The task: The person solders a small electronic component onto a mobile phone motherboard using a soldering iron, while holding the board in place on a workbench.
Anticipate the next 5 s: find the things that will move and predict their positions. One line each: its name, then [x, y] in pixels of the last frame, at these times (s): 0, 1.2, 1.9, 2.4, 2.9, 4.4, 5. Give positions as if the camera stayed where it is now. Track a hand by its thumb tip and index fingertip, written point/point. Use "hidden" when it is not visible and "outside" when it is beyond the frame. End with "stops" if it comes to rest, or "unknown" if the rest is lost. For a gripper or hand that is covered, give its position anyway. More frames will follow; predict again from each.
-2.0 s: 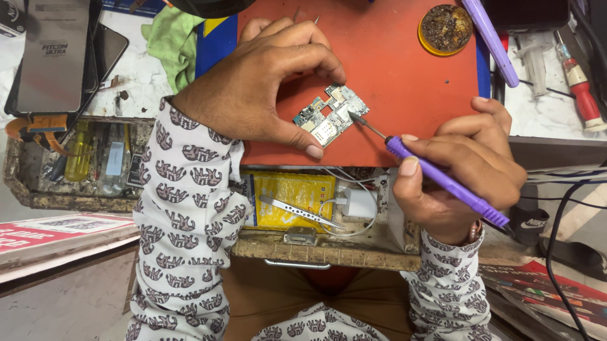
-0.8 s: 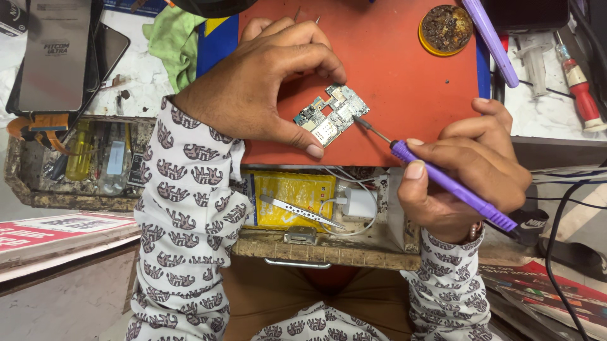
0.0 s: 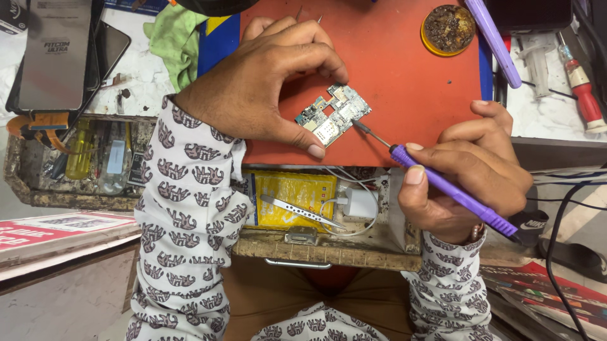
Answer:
purple soldering iron: [439, 182] [436, 174] [434, 159] [433, 138] [444, 125] [443, 123] [426, 143]
phone motherboard: [333, 116] [332, 113] [313, 119] [319, 111] [312, 109] [301, 132] [289, 135]
left hand: [316, 164]/[338, 87] [315, 160]/[336, 81] [304, 167]/[318, 87] [309, 145]/[320, 84] [299, 135]/[296, 96] [285, 155]/[283, 121] [275, 157]/[277, 123]
right hand: [415, 158]/[418, 148] [409, 155]/[414, 141] [405, 149]/[412, 137] [407, 127]/[408, 117] [415, 122]/[410, 107] [427, 126]/[411, 107] [416, 144]/[407, 119]

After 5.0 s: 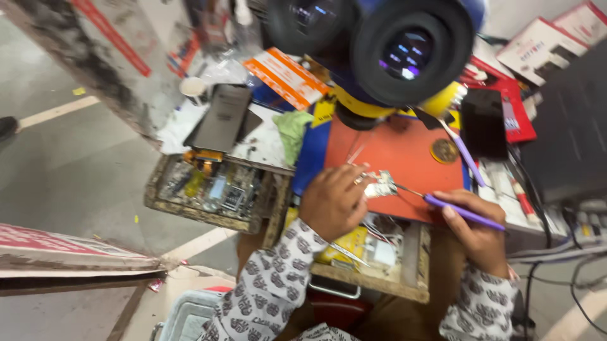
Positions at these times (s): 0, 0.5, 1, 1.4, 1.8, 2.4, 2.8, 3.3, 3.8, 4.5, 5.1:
purple soldering iron: [452, 208] [455, 197] [458, 204] [461, 208] [471, 210] stops
phone motherboard: [377, 186] [379, 186] [379, 190] [385, 189] [394, 188] stops
left hand: [363, 198]/[373, 178] [361, 199]/[373, 177] [362, 205]/[371, 182] [368, 204]/[374, 183] [373, 202]/[387, 182] stops
right hand: [446, 208]/[440, 194] [447, 200]/[437, 190] [446, 205]/[439, 191] [451, 207]/[444, 195] [459, 209]/[453, 200] stops

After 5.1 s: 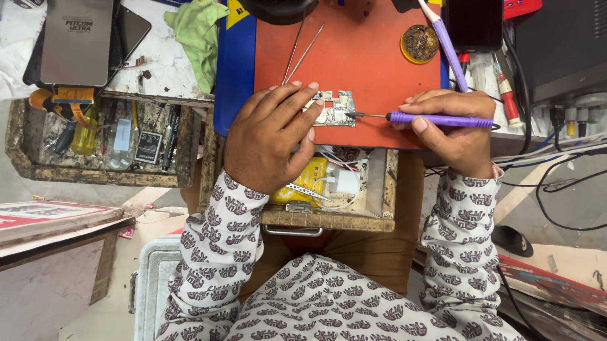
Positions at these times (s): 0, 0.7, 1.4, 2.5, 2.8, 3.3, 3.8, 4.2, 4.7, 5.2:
phone motherboard: [331, 109] [336, 111] [346, 116] [332, 98] [328, 99] [328, 103] [330, 103] stops
left hand: [305, 132]/[318, 102] [310, 131]/[323, 95] [317, 133]/[328, 96] [303, 118]/[310, 87] [301, 120]/[307, 88] [300, 119]/[309, 87] [303, 116]/[314, 73] [303, 118]/[313, 86] [303, 120]/[312, 92] [303, 119]/[313, 92]
right hand: [413, 116]/[407, 108] [413, 125]/[406, 115] [417, 129]/[411, 118] [414, 113]/[407, 101] [410, 114]/[401, 104] [409, 117]/[401, 104] stops

